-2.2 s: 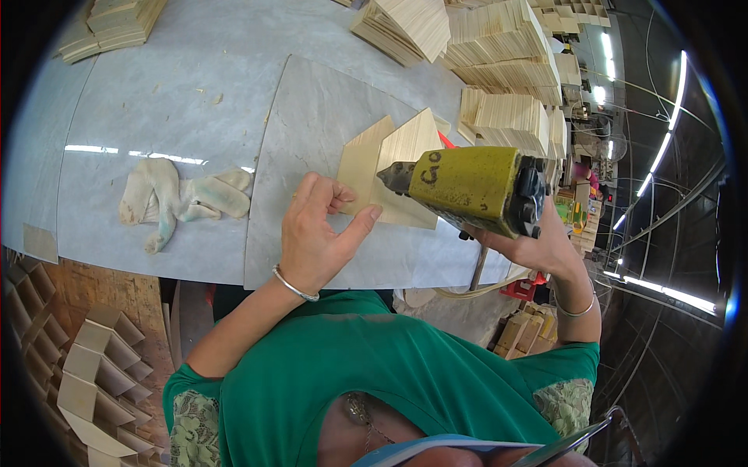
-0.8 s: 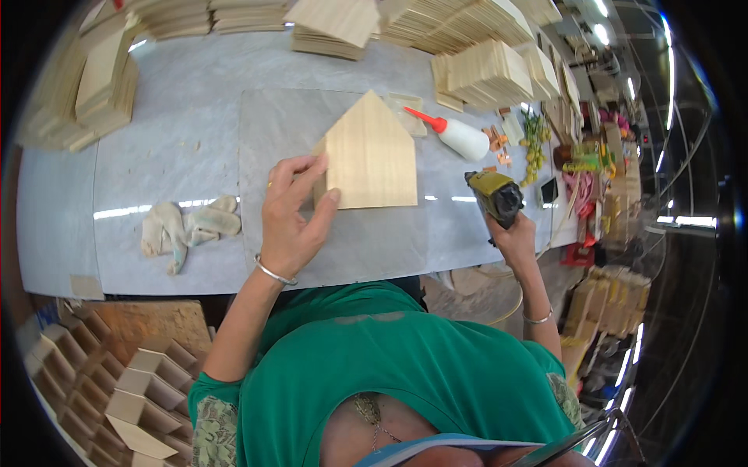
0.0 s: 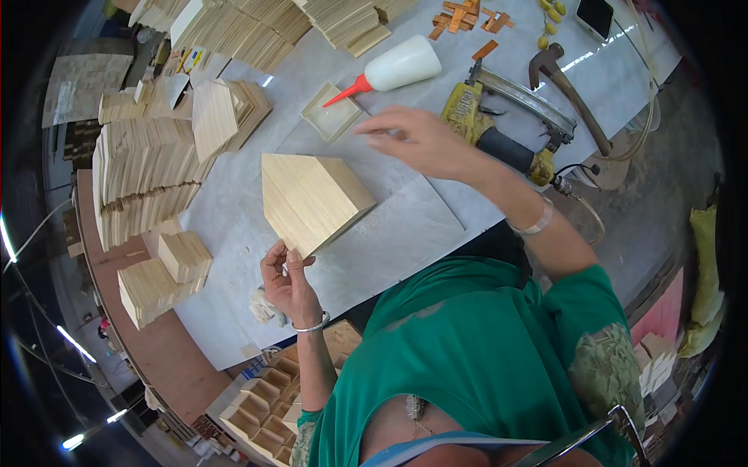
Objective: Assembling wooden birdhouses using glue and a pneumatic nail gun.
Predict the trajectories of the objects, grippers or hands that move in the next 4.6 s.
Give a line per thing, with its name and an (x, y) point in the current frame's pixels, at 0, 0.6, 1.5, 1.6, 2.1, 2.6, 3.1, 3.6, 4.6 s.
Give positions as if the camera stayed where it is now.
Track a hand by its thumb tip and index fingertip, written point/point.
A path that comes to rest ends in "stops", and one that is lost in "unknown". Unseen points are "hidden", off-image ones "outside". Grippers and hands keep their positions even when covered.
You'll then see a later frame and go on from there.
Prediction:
yellow pneumatic nail gun: (497, 126) (497, 126) (497, 126) (497, 126) (497, 126) (497, 126) (497, 126) (493, 114) (369, 143)
left hand: (291, 249)/(285, 240) (311, 240)/(300, 220) (340, 227)/(329, 204) (340, 226)/(329, 203) (338, 213)/(321, 209) (333, 203)/(324, 203) (333, 206)/(324, 193) (351, 212)/(333, 194) (357, 210)/(337, 193)
right hand: (375, 142)/(366, 128) (336, 193)/(332, 187) (335, 194)/(329, 190) (336, 196)/(329, 191) (330, 184)/(330, 186) (330, 186)/(331, 187) (418, 175)/(411, 156) (512, 155)/(509, 100) (396, 187)/(420, 155)

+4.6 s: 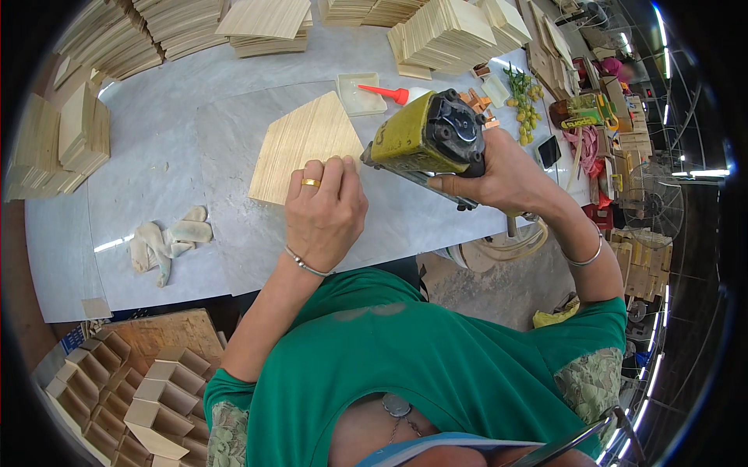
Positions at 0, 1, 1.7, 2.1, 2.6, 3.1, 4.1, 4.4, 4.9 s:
yellow pneumatic nail gun: (427, 140) (424, 174) (467, 182) (472, 192) (458, 183) (460, 174) stops
wooden birdhouse body: (306, 149) (311, 157) (309, 159) (322, 153) (316, 175) (319, 178) (97, 393) (136, 440) (146, 441)
left hand: (348, 185)/(350, 159) (312, 184)/(315, 160) (310, 184)/(311, 161) (297, 164)/(304, 134) (318, 177)/(328, 150) (267, 225)/(289, 210) (116, 437)/(112, 433) (153, 464)/(149, 460) (164, 464)/(161, 460)
right hand: (437, 181)/(452, 171) (438, 217)/(440, 198) (467, 217)/(475, 206) (472, 214)/(487, 185) (442, 206)/(467, 177) (450, 197)/(461, 176) (401, 191)/(397, 176) (377, 204)/(372, 189) (373, 212)/(367, 198)

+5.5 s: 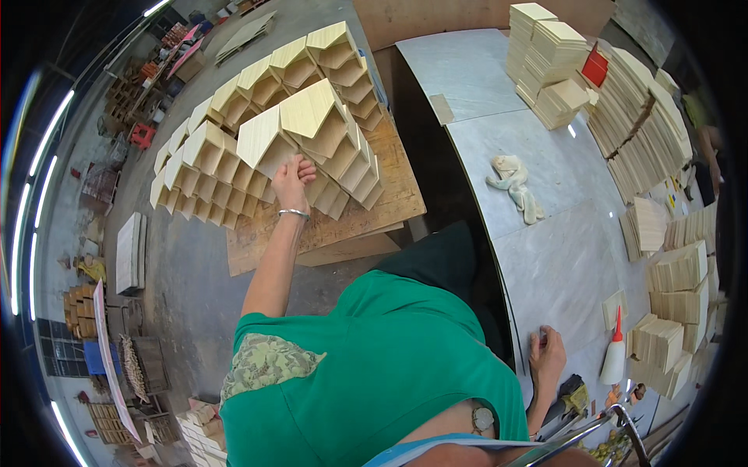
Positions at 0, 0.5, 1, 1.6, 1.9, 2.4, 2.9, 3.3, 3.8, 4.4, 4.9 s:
wooden birdhouse body: (313, 119) (314, 116) (311, 117) (310, 117) (310, 117) (310, 117) (319, 117) (317, 116) (272, 110) (264, 108) (262, 104)
double stack of wooden birdhouse bodies: (318, 169) (318, 169) (318, 169) (318, 169) (318, 169) (370, 169) (369, 168) (359, 166) (302, 150) (278, 148) (252, 150)
left hand: (290, 155)/(299, 159) (307, 136)/(308, 139) (305, 142)/(306, 144) (296, 200)/(307, 198) (308, 221)/(314, 220) (342, 224)/(346, 218) (353, 218)/(360, 212) (344, 216)/(350, 209) (308, 197)/(314, 192) (294, 190)/(300, 187) (291, 195)/(294, 192)
right hand: (535, 336)/(544, 328) (526, 313)/(534, 305) (513, 294)/(522, 287) (466, 230)/(469, 225) (423, 168)/(426, 174) (412, 166)/(404, 164) (392, 168)/(384, 167) (397, 168)/(390, 168) (353, 148)/(352, 152) (337, 142)/(339, 154) (323, 132)/(327, 145)

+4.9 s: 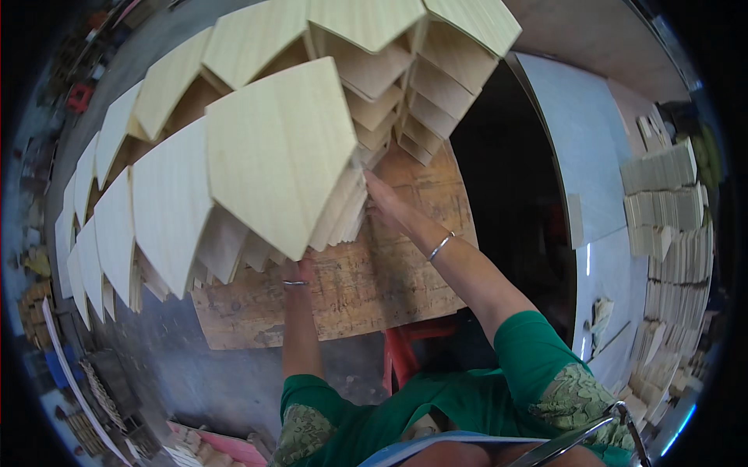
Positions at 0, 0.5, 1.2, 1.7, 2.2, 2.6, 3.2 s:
double stack of wooden birdhouse bodies: (234, 216) (276, 218) stops
left hand: (280, 239)/(281, 230) (273, 259)/(285, 249) (532, 345)/(520, 356) (562, 407)/(559, 407) (559, 415)/(562, 412) (549, 414)/(556, 409) (555, 437)/(556, 431)
right hand: (356, 164)/(348, 174) (391, 227)/(386, 232) (525, 365)/(516, 358) (561, 405)/(559, 397) (566, 406)/(567, 398) (559, 401)/(561, 391) (556, 431)/(562, 423)

